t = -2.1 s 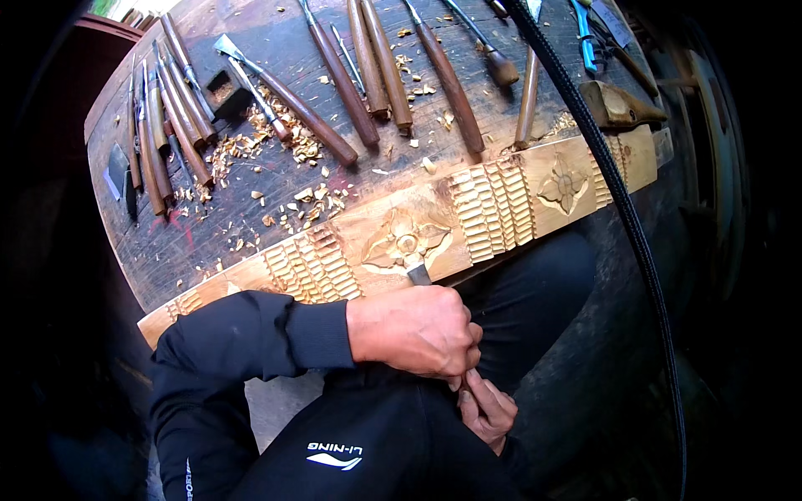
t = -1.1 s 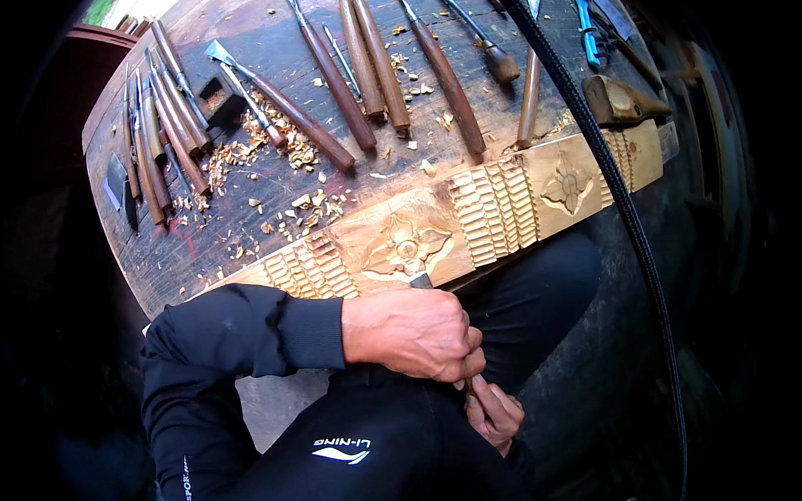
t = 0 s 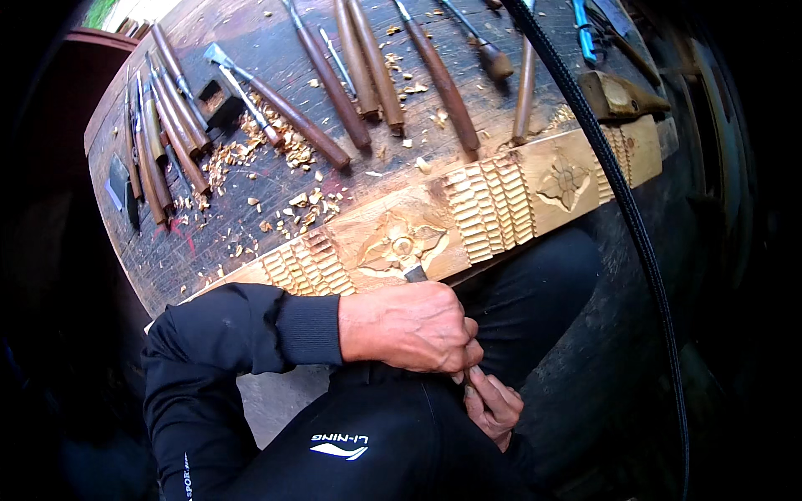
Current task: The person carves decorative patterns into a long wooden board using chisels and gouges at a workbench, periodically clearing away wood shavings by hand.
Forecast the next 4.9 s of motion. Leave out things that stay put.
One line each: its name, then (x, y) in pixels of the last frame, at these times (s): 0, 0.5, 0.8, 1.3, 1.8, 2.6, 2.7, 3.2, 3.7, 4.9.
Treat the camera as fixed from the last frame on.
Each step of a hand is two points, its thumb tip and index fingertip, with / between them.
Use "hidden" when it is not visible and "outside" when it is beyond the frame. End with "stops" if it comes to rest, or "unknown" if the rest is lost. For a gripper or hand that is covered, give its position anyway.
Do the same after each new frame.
flat chisel with wooden handle: (449, 339) (447, 336) (446, 331) (450, 343) (449, 340) (456, 344) (470, 342) (544, 316) (525, 319) (445, 348)
left hand: (452, 368)/(453, 345) (457, 364)/(451, 341) (454, 361)/(452, 338) (455, 359)/(460, 342) (456, 358)/(455, 340) (457, 363)/(466, 342) (467, 373)/(492, 349) (415, 407)/(429, 376) (425, 326)/(442, 297) (451, 386)/(453, 356)
right hand: (469, 382)/(471, 364) (468, 379)/(468, 362) (467, 375)/(469, 357) (470, 383)/(472, 367) (469, 379)/(471, 363) (476, 384)/(477, 366) (487, 389)/(490, 371) (534, 372)/(544, 349) (521, 373)/(529, 352) (465, 390)/(465, 373)

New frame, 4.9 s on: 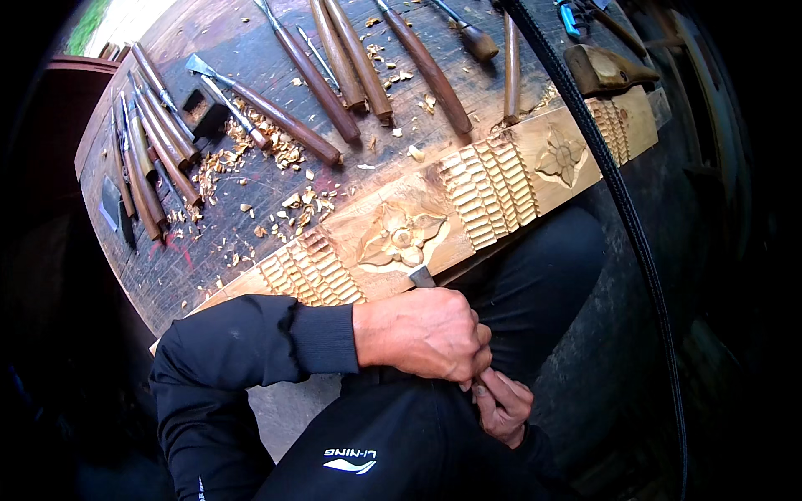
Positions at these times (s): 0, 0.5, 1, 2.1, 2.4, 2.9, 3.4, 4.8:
left hand: (465, 380)/(465, 349) (458, 365)/(455, 347) (461, 371)/(455, 342) (465, 368)/(461, 344) (466, 367)/(459, 343) (461, 362)/(459, 341) (463, 363)/(465, 342) (469, 366)/(458, 340)

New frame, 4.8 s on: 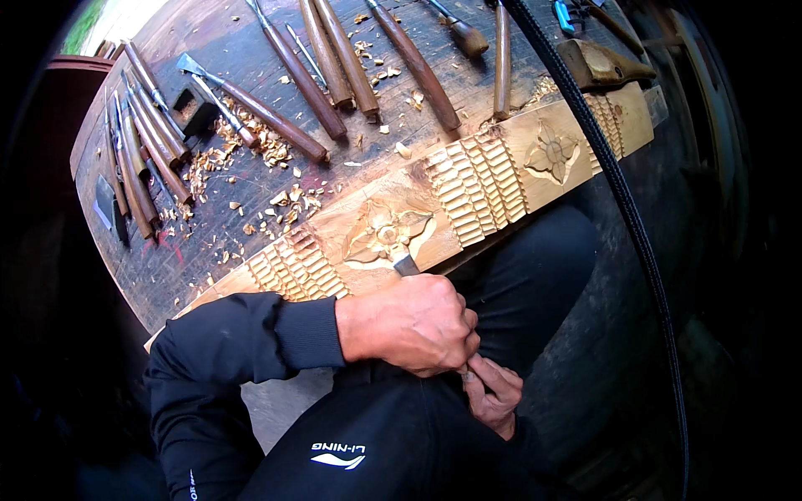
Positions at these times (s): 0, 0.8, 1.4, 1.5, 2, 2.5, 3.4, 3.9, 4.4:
flat chisel with wooden handle: (444, 328) (447, 326) (449, 326) (452, 327) (451, 326) (457, 326) (464, 326) (467, 335) (441, 332)
right hand: (468, 371)/(466, 355) (472, 368)/(472, 351) (475, 365)/(474, 347) (479, 370)/(477, 351) (478, 368)/(476, 349) (485, 375)/(485, 353) (492, 376)/(491, 351) (492, 382)/(493, 360) (445, 388)/(447, 374)

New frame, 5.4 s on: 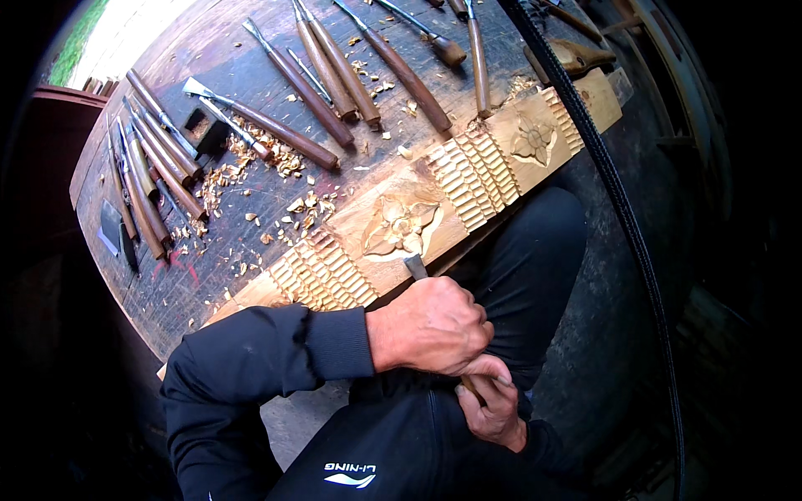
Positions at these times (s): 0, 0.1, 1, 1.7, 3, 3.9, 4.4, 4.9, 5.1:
flat chisel with wooden handle: (449, 329) (449, 330) (440, 326) (438, 324) (445, 323) (441, 320) (443, 321) (463, 318) (468, 318)
left hand: (495, 373)/(456, 336) (496, 373)/(458, 337) (500, 361)/(446, 330) (499, 355)/(443, 325) (503, 356)/(450, 326) (506, 346)/(452, 321) (508, 351)/(452, 326) (497, 363)/(472, 327) (485, 362)/(474, 323)
right hand: (462, 390)/(459, 366) (464, 390)/(460, 367) (450, 379)/(451, 359) (447, 375)/(449, 354) (457, 378)/(455, 359) (457, 373)/(456, 349) (462, 378)/(461, 357) (484, 368)/(482, 349) (491, 359)/(490, 340)

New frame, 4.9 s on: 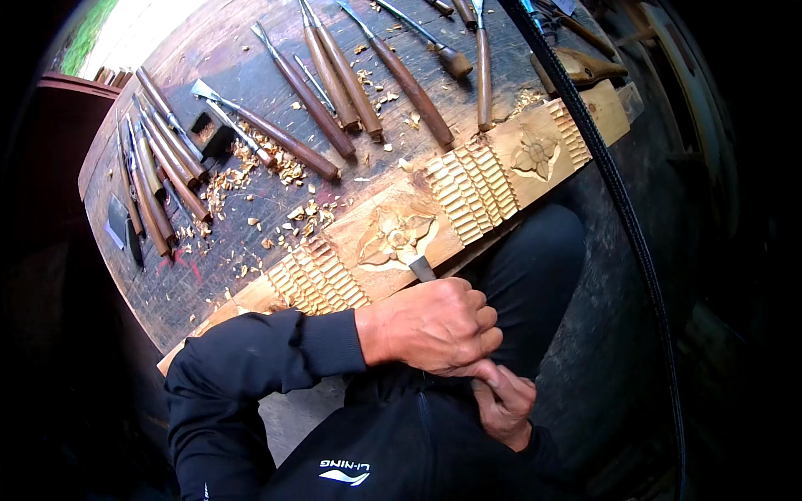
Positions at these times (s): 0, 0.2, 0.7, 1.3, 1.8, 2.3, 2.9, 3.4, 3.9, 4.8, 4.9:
flat chisel with wooden handle: (457, 329) (462, 330) (463, 327) (463, 324) (465, 318) (467, 319) (473, 321) (481, 316) (493, 301) (509, 294) (499, 290)
left hand: (487, 376)/(464, 339) (475, 373)/(467, 335) (475, 367)/(465, 334) (481, 356)/(467, 328) (482, 355)/(468, 326) (486, 357)/(470, 329) (490, 366)/(475, 332) (498, 348)/(488, 320) (501, 308)/(514, 280) (503, 299)/(525, 277) (498, 296)/(522, 277)
right hand: (475, 379)/(474, 360) (483, 371)/(483, 352) (488, 369)/(485, 350) (491, 358)/(487, 342) (495, 356)/(490, 338) (499, 362)/(495, 340) (507, 371)/(503, 345) (514, 360)/(509, 337) (555, 316)/(551, 291) (544, 203)/(528, 119) (540, 207)/(523, 126)

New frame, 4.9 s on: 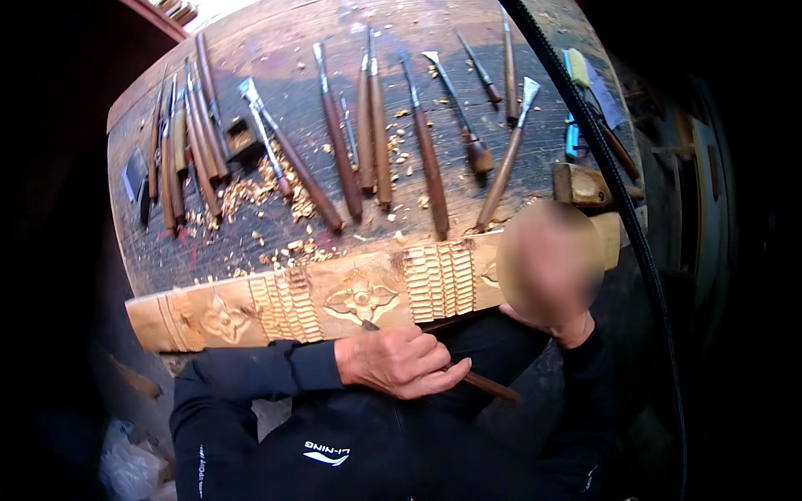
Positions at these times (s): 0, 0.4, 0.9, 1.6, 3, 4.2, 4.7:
flat chisel with wooden handle: (441, 363) (449, 331) (452, 320) (452, 313) (461, 309) stops
long carved wooden board: (368, 294) (343, 297) stops
left hand: (439, 367)/(463, 360) (454, 341)/(463, 327) (468, 330)/(485, 304) (480, 323)/(483, 300) (476, 322)/(480, 297) (477, 320)/(478, 300) (480, 320)/(472, 306)
right hand: (507, 302)/(518, 234) (518, 322)/(524, 279) (504, 339)/(492, 328) (506, 322)/(496, 315) (561, 288)/(552, 274) (518, 321)/(512, 298) (630, 293)/(563, 292)

